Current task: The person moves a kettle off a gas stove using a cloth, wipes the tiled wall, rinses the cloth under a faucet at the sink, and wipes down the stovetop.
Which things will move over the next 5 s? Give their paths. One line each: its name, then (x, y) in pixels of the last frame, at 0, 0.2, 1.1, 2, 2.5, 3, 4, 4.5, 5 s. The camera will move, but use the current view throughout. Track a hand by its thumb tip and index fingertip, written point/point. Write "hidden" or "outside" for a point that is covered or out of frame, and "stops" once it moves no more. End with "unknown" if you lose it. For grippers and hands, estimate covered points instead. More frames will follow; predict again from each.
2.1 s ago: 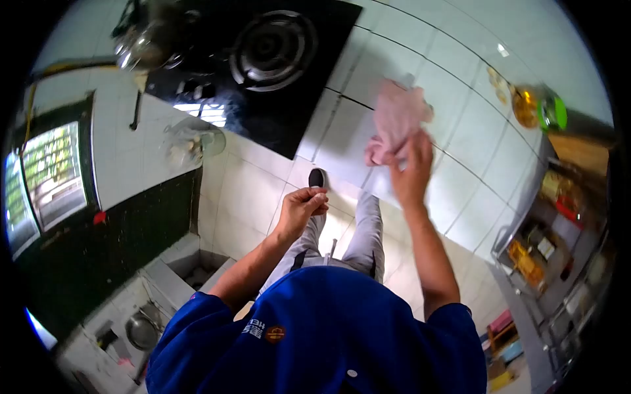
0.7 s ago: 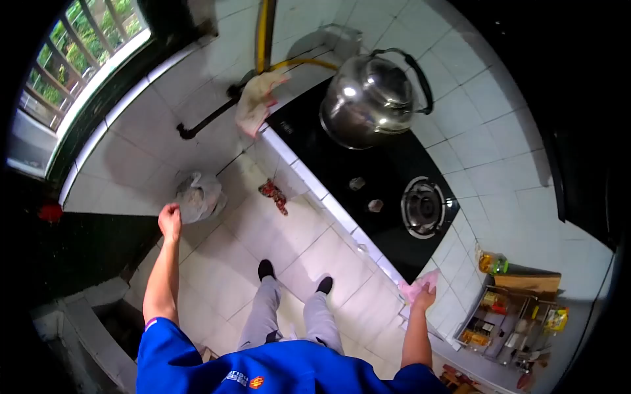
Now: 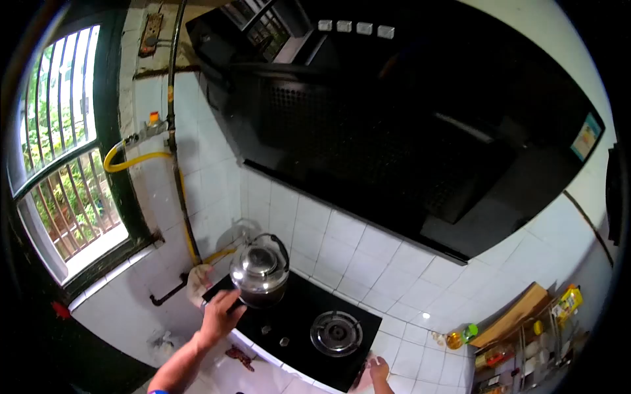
pink cloth: (371, 367) (366, 372) (366, 371) (368, 369) (257, 304) (285, 255) (266, 255) (261, 254) (313, 287)
steel kettle with black handle: (259, 273) (259, 273) (259, 273) (259, 273) (259, 273) (259, 273) (253, 265) (256, 264) (301, 291)
left hand: (244, 312)/(239, 294) (307, 203)/(301, 145) (380, 97)/(384, 49) (263, 364)/(263, 355) (255, 303)/(260, 291) (244, 279)/(250, 275) (215, 295)/(220, 293) (199, 303)/(203, 300) (228, 313)/(232, 311)
right hand: (371, 360)/(378, 358) (370, 364)/(374, 362) (373, 381)/(374, 380) (375, 363)/(379, 357) (272, 296)/(274, 283) (298, 243)/(306, 249) (262, 245)/(268, 240) (264, 243)/(267, 238) (323, 276)/(323, 269)

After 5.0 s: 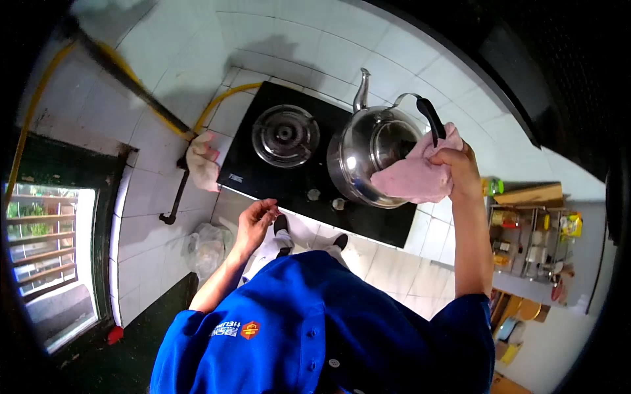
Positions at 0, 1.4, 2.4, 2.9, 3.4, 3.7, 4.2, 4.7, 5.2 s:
pink cloth: (419, 171) (490, 256) (454, 210) (414, 191) (373, 230) (317, 223) (332, 155) (328, 159) (287, 179)
steel kettle with black handle: (378, 158) (477, 247) stops
left hand: (272, 211)/(274, 202) (379, 229)/(378, 221) (345, 236)/(346, 228) (297, 248)/(299, 240) (280, 243)/(282, 236) (261, 243)/(263, 236) (246, 232)/(247, 227) (260, 223)/(260, 219) (251, 221)/(252, 217)
right hand: (436, 155)/(431, 140) (498, 255)/(500, 250) (462, 201)/(468, 196) (415, 205)/(415, 188) (358, 238)/(369, 221) (303, 233)/(308, 214) (344, 144)/(357, 132) (326, 166)/(325, 154) (288, 184)/(282, 177)

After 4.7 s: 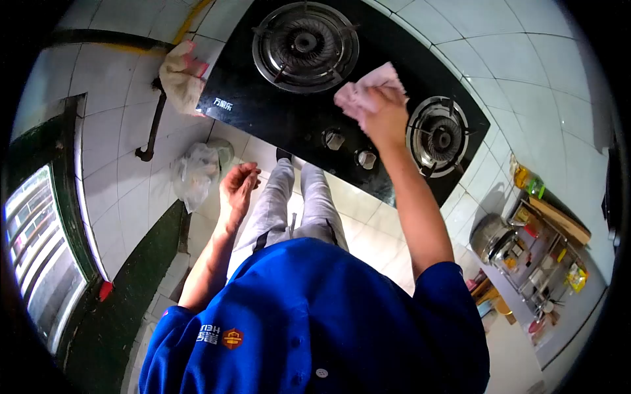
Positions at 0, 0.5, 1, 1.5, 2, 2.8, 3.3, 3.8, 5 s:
pink cloth: (369, 95) (300, 114) (227, 105) (233, 106) (433, 75) outside (218, 51) (180, 142) (583, 103)
left hand: (253, 173)/(255, 166) (239, 171)/(242, 163) (197, 189)/(199, 181) (194, 185)/(196, 179) (215, 174)/(218, 168) (220, 192)/(220, 187) (211, 195)/(211, 189) (195, 199)/(197, 192) unknown
right hand: (363, 103)/(365, 86) (300, 122)/(292, 111) (232, 127)/(220, 112) (233, 130)/(221, 115) (435, 67)/(446, 57) outside (221, 62)/(212, 50) (185, 151)/(182, 145) unknown

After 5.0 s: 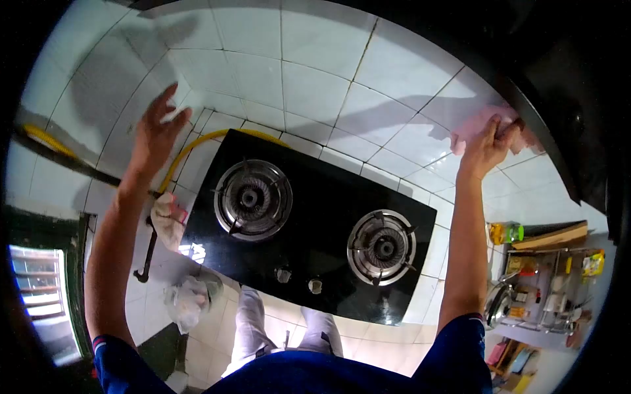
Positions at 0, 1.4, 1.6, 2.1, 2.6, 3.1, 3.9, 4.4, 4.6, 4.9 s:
pink cloth: (491, 132) (522, 133) (508, 116) (289, 6) (293, 16) (520, 134) (265, 7) (294, 15) (454, 76) (535, 158)
left hand: (184, 113)/(175, 91) (514, 171)/(529, 145) (493, 151)/(508, 116) (278, 43)/(264, 1) (274, 40)/(256, 9) (510, 177)/(515, 147) (254, 31)/(243, 6) (266, 29)/(262, 9) (445, 91)/(439, 64) (519, 182)/(522, 171)
right hand: (494, 114)/(512, 113) (502, 148)/(514, 133) (480, 132)/(492, 114) (271, 40)/(285, 17) (261, 38)/(252, 13) (499, 155)/(502, 140) (257, 39)/(250, 21) (260, 26)/(253, 11) (428, 82)/(429, 58) (517, 177)/(522, 166)

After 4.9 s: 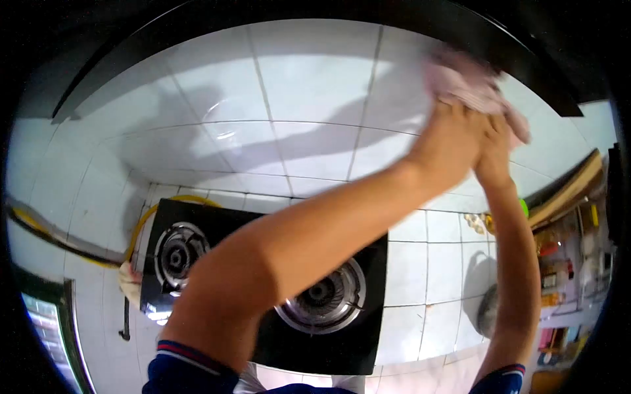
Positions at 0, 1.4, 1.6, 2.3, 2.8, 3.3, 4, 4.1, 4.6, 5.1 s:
pink cloth: (475, 94) (167, 109) (269, 100) (300, 119) (127, 141) (197, 126) (396, 145) (363, 141) (169, 147) (179, 161)
left hand: (463, 141)/(461, 123) (150, 119)/(146, 112) (254, 111)/(244, 95) (278, 141)/(278, 122) (121, 151)/(116, 140) (182, 140)/(180, 128) (385, 170)/(387, 160) (344, 167)/(346, 157) (163, 163)/(165, 155) (169, 167)/(167, 163)
right hand: (464, 137)/(464, 118) (168, 133)/(159, 124) (275, 129)/(260, 118) (317, 156)/(301, 143) (123, 153)/(124, 143) (202, 146)/(187, 138) (410, 181)/(399, 164) (376, 178)/(366, 164) (184, 169)/(174, 160) (179, 179)/(180, 175)

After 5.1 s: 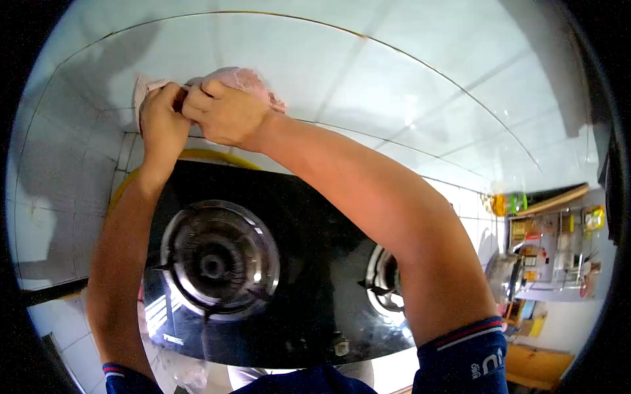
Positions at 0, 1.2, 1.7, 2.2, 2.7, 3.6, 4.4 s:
pink cloth: (212, 94) (414, 147) (224, 117) (206, 121) (424, 161) (444, 25) (541, 146)
left hand: (188, 103)/(186, 96) (409, 170)/(408, 163) (211, 145)/(209, 143) (204, 140)/(209, 137) (417, 171)/(418, 173) (426, 60)/(454, 43) (527, 151)/(539, 147)
right hand: (211, 126)/(210, 119) (423, 168)/(422, 163) (234, 141)/(229, 134) (231, 139)/(232, 130) (433, 172)/(432, 164) (466, 75)/(473, 57) (519, 153)/(552, 146)

